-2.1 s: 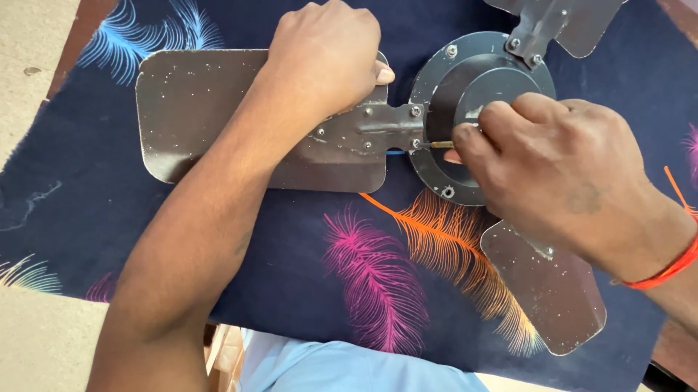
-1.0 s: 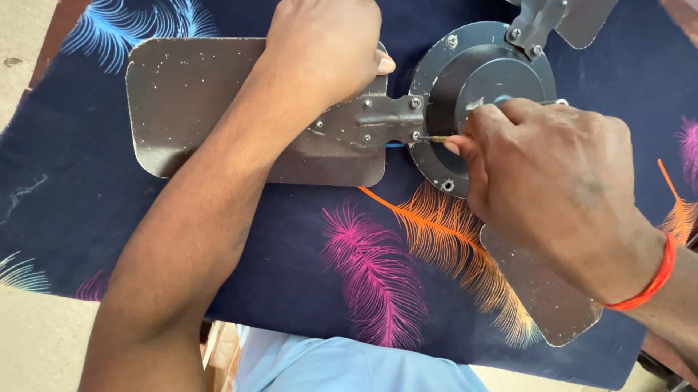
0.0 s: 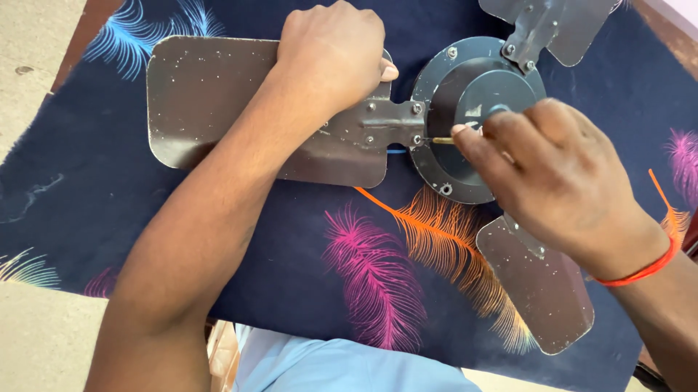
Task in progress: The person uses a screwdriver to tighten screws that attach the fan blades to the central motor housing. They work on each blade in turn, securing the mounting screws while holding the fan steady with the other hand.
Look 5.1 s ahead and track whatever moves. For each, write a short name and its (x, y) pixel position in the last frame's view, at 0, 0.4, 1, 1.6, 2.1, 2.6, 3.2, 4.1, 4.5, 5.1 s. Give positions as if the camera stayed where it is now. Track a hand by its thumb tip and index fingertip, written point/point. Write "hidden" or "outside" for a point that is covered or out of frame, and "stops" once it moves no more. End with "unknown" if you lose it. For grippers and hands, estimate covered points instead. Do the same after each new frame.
yellow-handled screwdriver: (449, 140) (446, 138) (440, 141) (493, 137) (494, 144) (495, 149) (504, 155) (510, 162) (610, 161) (581, 172)
three-blade ceiling fan: (478, 118) (476, 116) (474, 116) (473, 120) (480, 118) (488, 113) (489, 116) (488, 121) (482, 116) (464, 110)
left hand: (388, 69)/(364, 60) (388, 71)/(365, 60) (387, 74)/(364, 62) (386, 69)/(365, 62) (392, 77)/(358, 61) (394, 81)/(351, 63) (442, 73)/(416, 65) (438, 71)/(416, 66) (434, 67)/(413, 63) (424, 64)/(426, 29)
right hand: (493, 154)/(462, 124) (503, 143)/(475, 119) (481, 152)/(476, 141) (489, 126)/(537, 106) (504, 148)/(557, 143) (481, 160)/(549, 152) (479, 160)/(559, 151) (470, 165)/(567, 157) (594, 155)/(675, 173) (571, 176)/(629, 162)

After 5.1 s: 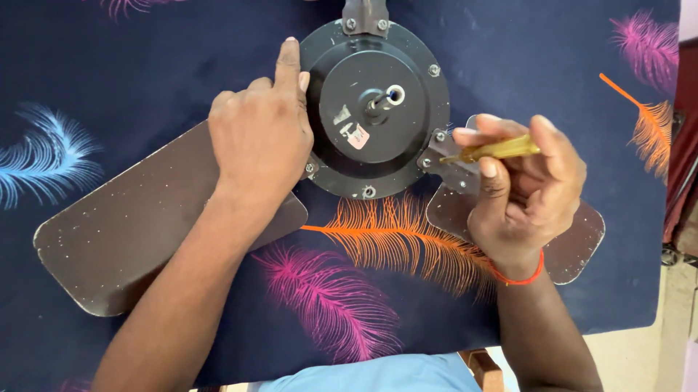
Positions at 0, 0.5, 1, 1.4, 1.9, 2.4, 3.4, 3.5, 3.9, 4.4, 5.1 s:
yellow-handled screwdriver: (493, 150) (491, 160) (489, 163) (498, 161) (506, 152) (498, 161) (502, 154) (501, 151) (504, 160) (510, 146) (524, 143)
three-blade ceiling fan: (368, 109) (370, 106) (376, 106) (376, 107) (376, 108) (367, 113) (384, 109) stops
left hand: (302, 81)/(289, 43) (301, 77)/(290, 38) (305, 80)/(294, 39) (310, 79)/(299, 38) (310, 79)/(301, 41) (302, 81)/(293, 45) (396, 170)/(325, 88) stops
right hand: (487, 156)/(538, 127) (486, 163)/(543, 146) (486, 174)/(536, 150) (476, 161)/(537, 141) (472, 156)/(533, 126) (485, 160)/(520, 131) (495, 160)/(543, 126) (498, 159)/(543, 129) (491, 165)/(548, 147) (502, 156)/(557, 133) (517, 133)/(590, 133)

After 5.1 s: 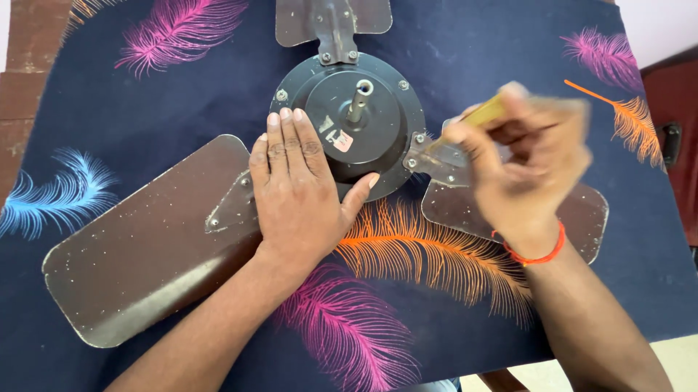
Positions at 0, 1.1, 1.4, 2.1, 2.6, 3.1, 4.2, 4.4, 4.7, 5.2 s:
yellow-handled screwdriver: (467, 125) (458, 102) (459, 103) (455, 101) (467, 93) (467, 96) (454, 98) (460, 99) (462, 98) (448, 100)
right hand: (460, 119)/(515, 102) (451, 103)/(493, 83) (447, 98)/(494, 78) (444, 103)/(491, 82) (455, 94)/(512, 72) (450, 96)/(497, 58) (445, 95)/(481, 70) (453, 94)/(490, 69) (454, 90)/(494, 67) (448, 98)/(475, 77)

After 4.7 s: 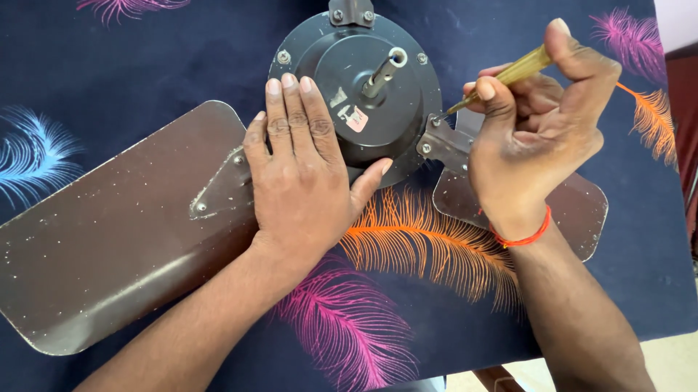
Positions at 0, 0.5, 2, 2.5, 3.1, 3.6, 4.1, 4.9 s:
yellow-handled screwdriver: (502, 79) (486, 81) (499, 78) (499, 81) (496, 85) (510, 80) (497, 96) (465, 108)
right hand: (490, 70)/(549, 45) (486, 78)/(524, 56) (498, 71)/(525, 36) (503, 84)/(526, 47) (491, 84)/(515, 59) (509, 75)/(544, 63) (490, 98)/(500, 86) (502, 102)/(478, 93)

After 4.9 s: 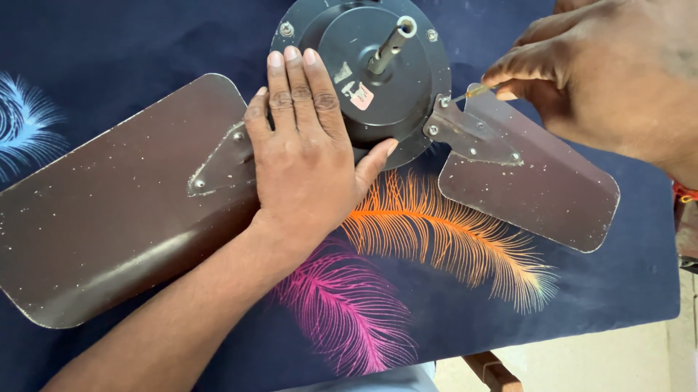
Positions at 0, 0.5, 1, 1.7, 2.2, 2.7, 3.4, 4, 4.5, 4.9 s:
yellow-handled screwdriver: (478, 90) (472, 90) (476, 91) (477, 92) (466, 101) (475, 100) (472, 101) (473, 92) (468, 94) (465, 99)
right hand: (517, 85)/(493, 74) (515, 113)/(483, 78) (512, 104)/(491, 77) (501, 106)/(486, 79) (525, 116)/(515, 92) (523, 113)/(501, 91) (495, 97)/(508, 93) (511, 112)/(488, 79) (522, 106)/(473, 80) (523, 106)/(509, 87)

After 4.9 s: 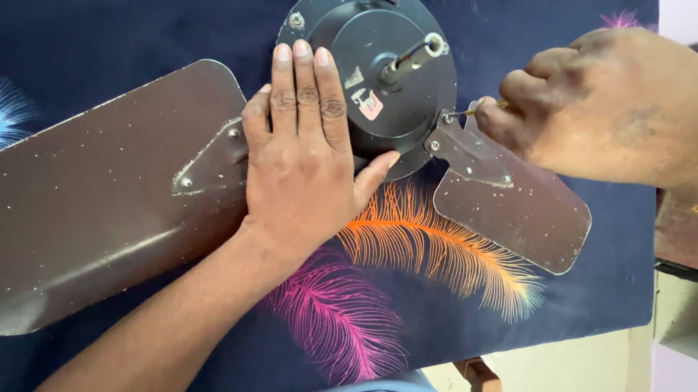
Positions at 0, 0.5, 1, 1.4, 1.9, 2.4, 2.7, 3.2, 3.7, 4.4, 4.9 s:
yellow-handled screwdriver: (471, 112) (470, 111) (479, 106) (497, 109) (492, 113) (486, 116) (485, 114) (483, 116) (483, 116) (481, 115) (473, 121)
right hand: (529, 124)/(517, 104) (502, 129)/(500, 107) (498, 97)/(514, 97) (513, 118)/(504, 94) (529, 119)/(506, 101) (535, 132)/(497, 106) (513, 129)/(496, 108) (511, 139)/(501, 114) (534, 148)/(494, 114) (529, 140)/(493, 115) (533, 121)/(521, 109)

